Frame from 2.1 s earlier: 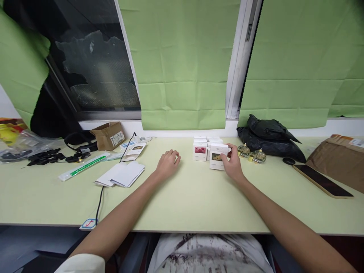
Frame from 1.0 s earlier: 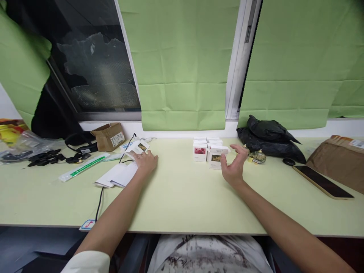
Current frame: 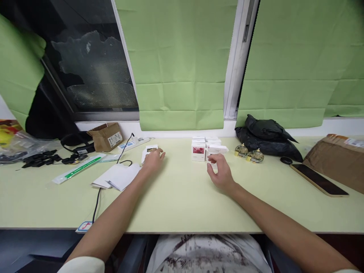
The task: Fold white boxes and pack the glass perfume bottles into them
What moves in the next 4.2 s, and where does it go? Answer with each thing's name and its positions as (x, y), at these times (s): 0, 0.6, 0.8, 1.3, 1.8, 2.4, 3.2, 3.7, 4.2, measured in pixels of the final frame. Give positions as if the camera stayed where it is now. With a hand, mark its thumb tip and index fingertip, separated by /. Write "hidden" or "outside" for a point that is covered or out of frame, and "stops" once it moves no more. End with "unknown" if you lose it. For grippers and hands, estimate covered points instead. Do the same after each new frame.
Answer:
white perfume box with yellow picture: (150, 153) (176, 156) (176, 158) (184, 163) (183, 161) (184, 156) (190, 157) (196, 157) (198, 152)
left hand: (164, 153)/(163, 153) (175, 156)/(175, 153) (176, 159)/(172, 154) (183, 161)/(176, 156) (181, 157)/(171, 153) (182, 151)/(176, 151) (187, 152)/(179, 146) (185, 154)/(183, 145) (190, 162)/(192, 153)
right hand: (210, 165)/(208, 159) (201, 173)/(194, 167) (199, 175)/(192, 164) (194, 175)/(190, 164) (194, 176)/(188, 163) (197, 171)/(193, 159) (196, 174)/(194, 157) (202, 168)/(198, 156) (204, 164)/(201, 151)

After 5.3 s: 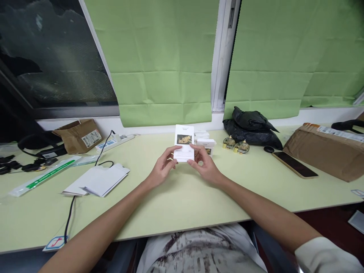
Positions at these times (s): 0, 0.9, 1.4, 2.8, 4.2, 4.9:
white perfume box with yellow picture: (184, 144) (181, 145) (177, 150) (178, 159) (179, 160) (179, 154)
left hand: (176, 159)/(181, 149) (174, 159)/(176, 146) (177, 158)/(167, 140) (169, 152)/(171, 156) (181, 164)/(174, 146) (178, 164)/(173, 148)
right hand: (189, 161)/(190, 146) (191, 162)/(188, 150) (189, 163)/(191, 151) (194, 157)/(188, 155) (194, 155)/(193, 154) (189, 163)/(194, 171)

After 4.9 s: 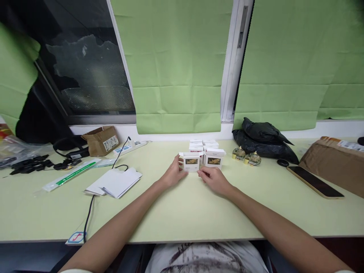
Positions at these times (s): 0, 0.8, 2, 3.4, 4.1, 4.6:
white cardboard insert: (122, 182) (119, 183) (167, 171) (186, 173) (192, 173) (191, 166)
left hand: (188, 171)/(183, 156) (150, 169)/(150, 162) (167, 164)/(159, 165) (180, 161)/(178, 165) (188, 166)/(187, 163) (185, 161)/(187, 159)
right hand: (199, 172)/(203, 180) (198, 175)/(202, 183) (197, 177)/(202, 186) (194, 183)/(197, 183) (201, 170)/(204, 179) (202, 170)/(203, 159)

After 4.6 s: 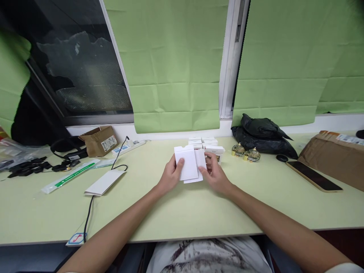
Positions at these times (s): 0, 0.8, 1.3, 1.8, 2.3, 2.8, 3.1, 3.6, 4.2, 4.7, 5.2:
white cardboard insert: (189, 164) (190, 161) (191, 158) (194, 164) (194, 166) (195, 168) (193, 167) (194, 169) (193, 171) (193, 172) (195, 169)
left hand: (184, 159)/(186, 157) (179, 157)/(185, 158) (192, 165)/(187, 156) (196, 171)/(189, 159) (197, 175)/(191, 162) (193, 174)/(191, 164) (194, 175)/(189, 170) (194, 177)/(190, 169) (194, 179)/(191, 171) (196, 180)/(191, 170) (180, 162)/(181, 167)
right hand: (201, 168)/(202, 157) (199, 169)/(199, 167) (209, 162)/(206, 151) (206, 164)/(203, 173) (201, 166)/(200, 170) (199, 167)/(203, 171) (199, 168)/(200, 163) (198, 169)/(200, 164) (197, 171)/(200, 169) (197, 172)/(198, 169) (201, 166)/(203, 165)

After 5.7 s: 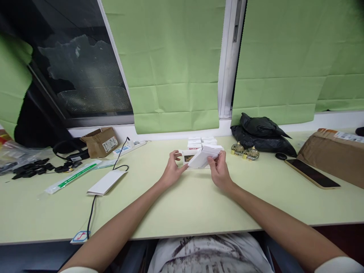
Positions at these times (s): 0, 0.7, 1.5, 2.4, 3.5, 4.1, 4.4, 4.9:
white perfume box with yellow picture: (188, 158) (192, 164) (193, 166) stops
white cardboard insert: (204, 156) (206, 154) (201, 158) (198, 157) (199, 158) (196, 159) stops
left hand: (187, 165)/(179, 152) (181, 166)/(186, 158) (182, 165)/(189, 158) (185, 165)/(188, 156) (186, 168)/(190, 164) (186, 168)/(188, 158) stops
right hand: (209, 158)/(212, 155) (213, 157)/(216, 158) (208, 160)/(211, 157) (207, 158)/(208, 155) (208, 158)/(206, 149) (204, 161)/(199, 154) stops

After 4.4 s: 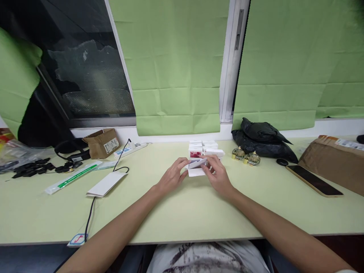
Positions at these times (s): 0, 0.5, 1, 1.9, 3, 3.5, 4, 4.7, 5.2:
white perfume box with yellow picture: (196, 171) (197, 171) (198, 169) (199, 172) (190, 164) stops
left hand: (187, 172)/(190, 162) (187, 172)/(191, 164) (188, 172)/(191, 168) (187, 171)/(190, 168) (184, 164)/(184, 156) (183, 164)/(180, 154) (184, 165)/(180, 153) (178, 159)/(175, 153) (174, 158)/(172, 159)
right hand: (205, 165)/(200, 157) (205, 165)/(199, 157) (208, 163)/(205, 159) (208, 164)/(204, 164) (210, 163)/(207, 159) (208, 163)/(206, 160) stops

